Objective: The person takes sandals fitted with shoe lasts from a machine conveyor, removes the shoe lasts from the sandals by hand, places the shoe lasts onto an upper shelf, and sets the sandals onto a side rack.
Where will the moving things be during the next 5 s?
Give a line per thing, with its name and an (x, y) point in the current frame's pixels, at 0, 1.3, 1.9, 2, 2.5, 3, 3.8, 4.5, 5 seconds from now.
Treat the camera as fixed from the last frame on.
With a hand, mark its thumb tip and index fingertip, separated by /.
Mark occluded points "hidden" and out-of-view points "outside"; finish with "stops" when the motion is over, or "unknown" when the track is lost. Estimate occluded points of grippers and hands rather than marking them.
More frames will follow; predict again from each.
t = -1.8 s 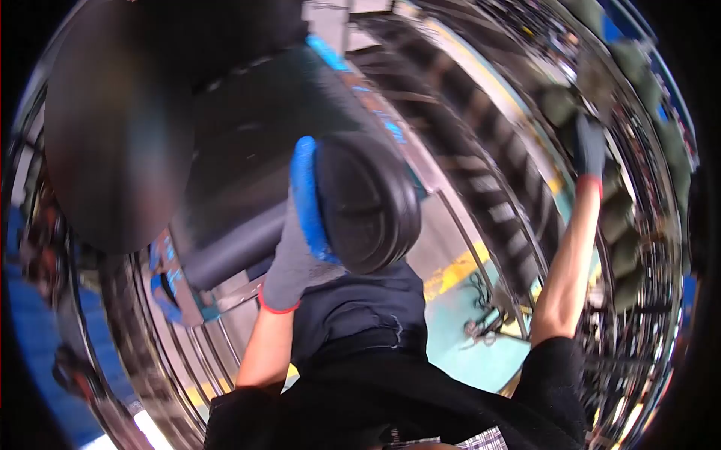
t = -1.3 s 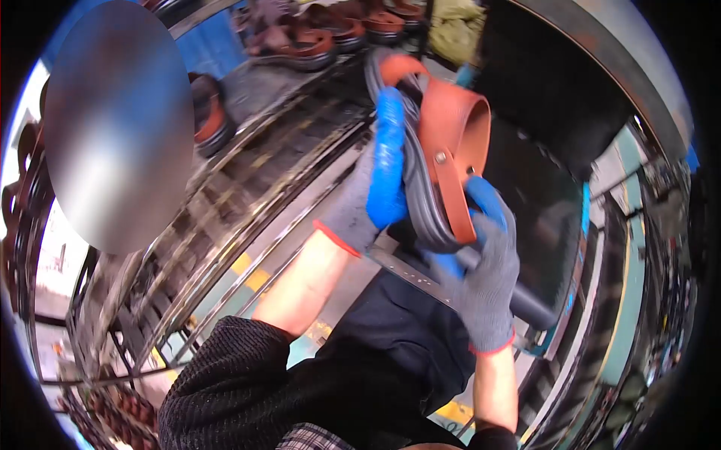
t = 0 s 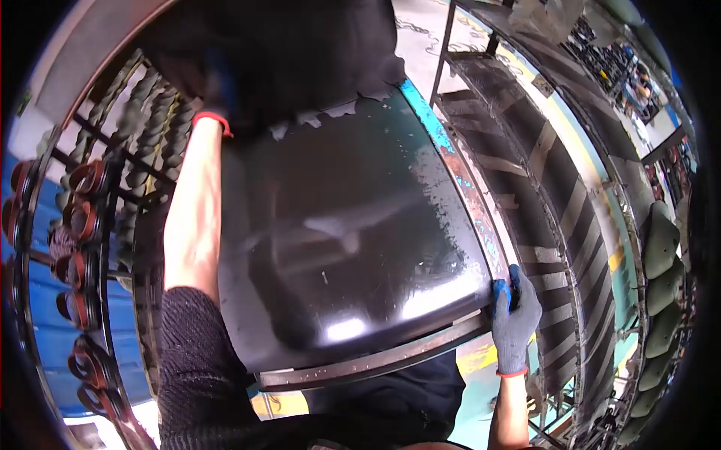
brown sandal: hidden (234, 298) (247, 323) (365, 354) (228, 397) outside hidden hidden hidden
brown sandal: hidden hidden hidden hidden hidden hidden (371, 71) (332, 291) (309, 267)
green shoe last: hidden (388, 390) (649, 205) stops
green shoe last: hidden hidden hidden hidden hidden hidden (368, 83) (389, 304) (541, 283)
black curtain flap: (282, 62) (280, 55) (280, 55) (280, 55) (280, 55) (280, 55) (272, 23) (281, 47) (281, 47)
left hand: (213, 80)/(189, 99) (227, 329)/(232, 268) (254, 336)/(261, 298) (342, 383)/(303, 313) (246, 425)/(213, 398) (122, 446)/(119, 442) (380, 22)/outside (279, 283)/(281, 219) (254, 304)/(266, 244)
right hand: (506, 284)/(517, 269) (400, 433)/(373, 377) (584, 263)/(633, 232) (431, 371)/(482, 338) (292, 436)/(270, 398) (351, 405)/(336, 379) (493, 286)/(517, 270) (392, 357)/(417, 278) (613, 331)/(596, 271)

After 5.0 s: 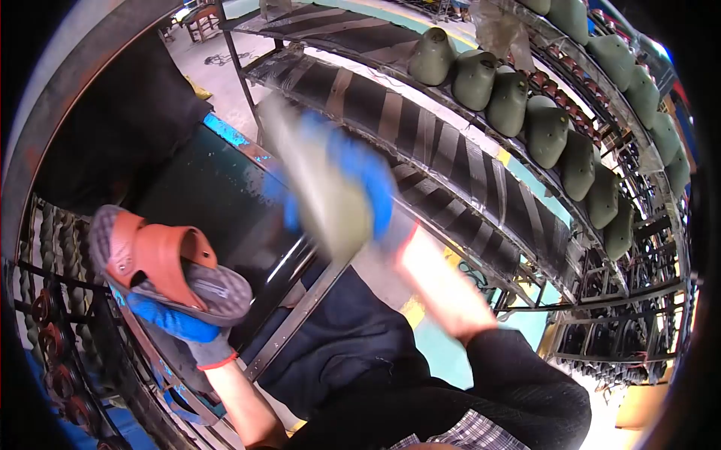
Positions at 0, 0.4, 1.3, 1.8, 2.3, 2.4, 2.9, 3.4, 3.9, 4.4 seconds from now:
brown sandal: (167, 265) (179, 299) hidden hidden hidden hidden hidden hidden hidden hidden
brown sandal: hidden hidden hidden hidden hidden (138, 199) (179, 311) (180, 270) (203, 259) (240, 382)
green shoe last: (319, 180) (403, 32) (398, 39) stops
green shoe last: hidden hidden hidden hidden hidden hidden (193, 306) (256, 130) (333, 21) (333, 21)
black curtain flap: (118, 129) (118, 129) (118, 129) (118, 129) (126, 126) (118, 153) stops
left hand: (142, 298)/(142, 266) (158, 316)/(160, 292) unknown
right hand: (337, 154)/(307, 135) (339, 73)/(362, 51) (274, 443)/(252, 441) (316, 228)/(317, 200) (323, 215)/(339, 188) (322, 216)/(339, 191) (233, 344)/(212, 270) (303, 5)/outside (254, 307)/(230, 265) (287, 423)/(243, 384)

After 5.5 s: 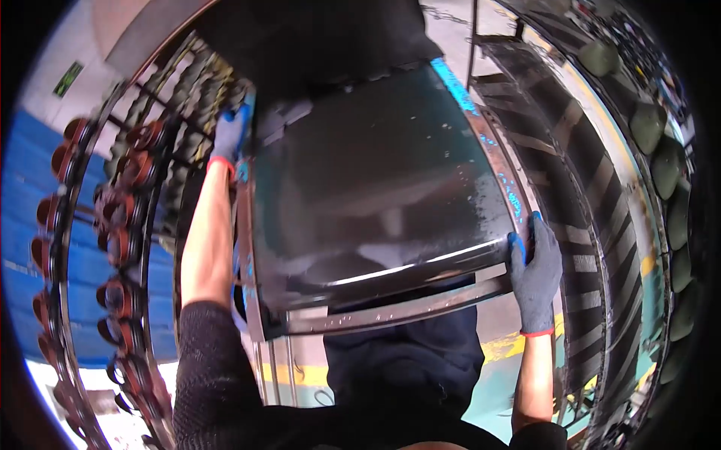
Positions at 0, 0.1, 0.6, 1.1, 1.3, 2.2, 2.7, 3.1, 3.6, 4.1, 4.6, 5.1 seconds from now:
brown sandal: hidden hidden (315, 106) (356, 271) (293, 157) (307, 232) (249, 390) outside hidden hidden hidden hidden
green shoe last: hidden hidden hidden (386, 288) (485, 267) (682, 204) stops
wheeled metal shelf rack: (591, 214) (591, 214) (591, 214) (591, 214) (591, 214) (591, 214) (591, 214) (591, 214) (591, 214) (620, 268) (606, 275) (613, 275)
left hand: (252, 108)/(241, 97) (257, 76)/(248, 69) (317, 136)/(308, 109) (353, 277)/(339, 222) (301, 191)/(317, 159) (279, 238)/(282, 202) outside/(194, 425) outside (150, 389)/(140, 379) (537, 420)/(562, 379) (623, 89)/(612, 106) (638, 130)/(620, 130)
right hand: (520, 238)/(537, 219) (520, 237)/(534, 219) (512, 234)/(536, 210) (390, 350)/(421, 254) (520, 310)/(467, 270) (367, 360)/(376, 306) (283, 407)/(282, 367) outside (576, 402)/(561, 375) (614, 376)/(613, 362) (602, 407)/(601, 393) (593, 407)/(598, 400)

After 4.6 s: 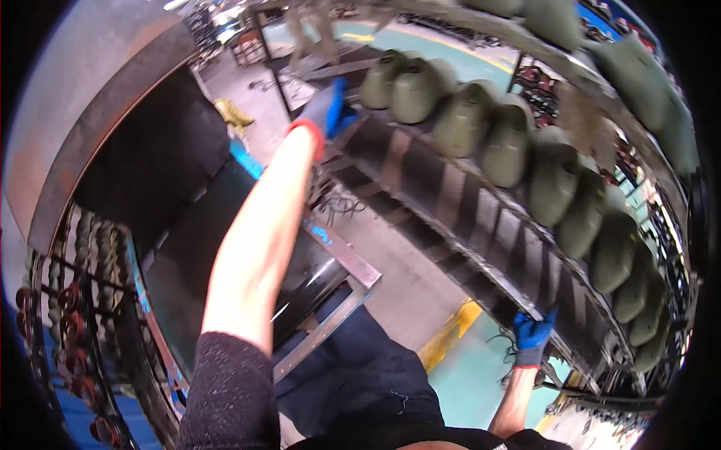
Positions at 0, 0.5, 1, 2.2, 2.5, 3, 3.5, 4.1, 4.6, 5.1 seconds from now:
brown sandal: hidden hidden hidden (185, 293) (199, 338) (235, 324) (367, 355) (146, 362) (121, 342) (121, 342)
green shoe last: hidden hidden hidden (209, 275) (225, 338) (526, 309) hidden hidden hidden hidden
black curtain flap: (152, 163) (152, 163) (159, 170) (148, 188) (148, 188) (148, 188) (148, 188) (148, 188) (148, 188) (138, 160)
left hand: (340, 79)/(350, 96) (366, 97)/(365, 109) (132, 208)/(117, 227) (169, 309)/(159, 282) (200, 357)/(190, 338) (228, 344)/(200, 316) (340, 355)/(317, 324) (145, 366)/(142, 351) (127, 303)/(123, 310) (131, 190)/(126, 186)
right hand: (556, 304)/(542, 298) (553, 311)/(556, 301) (347, 246)/(350, 230) (258, 271)/(266, 233) (236, 379)/(225, 317) (530, 344)/(538, 325) (421, 369)/(446, 339) (183, 382)/(167, 360) (321, 251)/(328, 233) (324, 247)/(329, 231)

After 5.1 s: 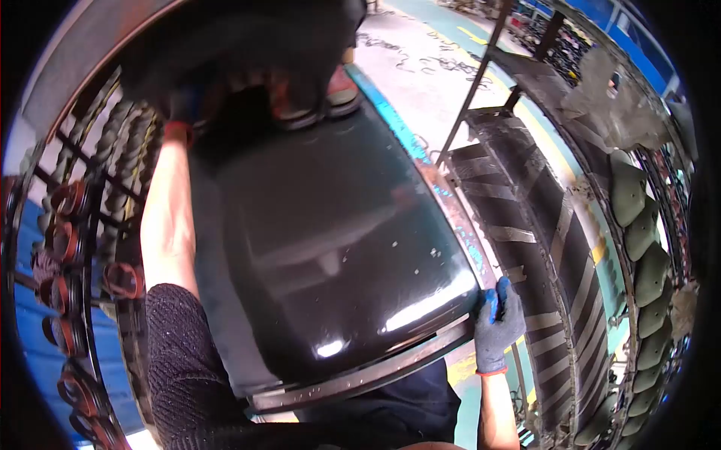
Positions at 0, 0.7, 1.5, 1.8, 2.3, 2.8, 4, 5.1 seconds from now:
brown sandal: (205, 107) (267, 305) (465, 407) (450, 415) (348, 397) (125, 221) (128, 231) (128, 231)
brown sandal: (291, 99) (291, 99) (291, 99) (291, 99) (291, 99) (291, 99) (278, 161) (418, 405)
green shoe last: hidden (319, 299) outside (594, 446) stops
green shoe last: (295, 112) (295, 112) (295, 112) (295, 112) (295, 112) (295, 112) (274, 183) (591, 390)
black curtain flap: (242, 45) (272, 97) stops
left hand: (205, 84)/(199, 76) (232, 325)/(217, 253) (433, 413)/(436, 378) (420, 412)/(436, 373) (321, 395)/(323, 341) (136, 215)/(140, 213) (284, 158)/(271, 148) (380, 395)/(410, 343)
right hand: (491, 293)/(505, 279) (389, 339)/(423, 277) outside (587, 443)/(584, 441) (408, 427)/(453, 386) (490, 288)/(513, 265) (500, 288)/(501, 279) (569, 414)/(577, 397)

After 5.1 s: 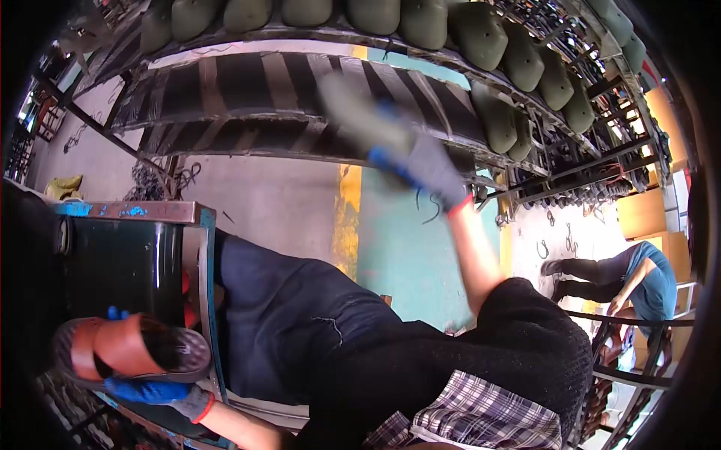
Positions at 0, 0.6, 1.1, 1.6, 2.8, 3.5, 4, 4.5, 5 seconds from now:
brown sandal: (131, 349) (135, 353) outside outside stops
brown sandal: (66, 237) (66, 237) (66, 237) (59, 242) (150, 362) (139, 379) outside outside outside
green shoe last: (363, 118) hidden hidden hidden (458, 106) hidden hidden hidden hidden
green shoe last: (63, 233) (63, 233) (63, 233) hidden (354, 119) hidden hidden hidden hidden
left hand: (111, 363)/(104, 324) (122, 365)/(122, 334) outside outside (158, 341)/(147, 320) (144, 396)/(135, 378) outside (81, 378)/(78, 378) (35, 293)/(25, 299)
right hand: (378, 162)/(375, 138) (208, 365)/(158, 312) (182, 425)/(161, 419) (64, 262)/(63, 231) (374, 142)/(369, 132) (204, 365)/(164, 322) outside (149, 219)/(145, 197) (152, 220)/(149, 191)

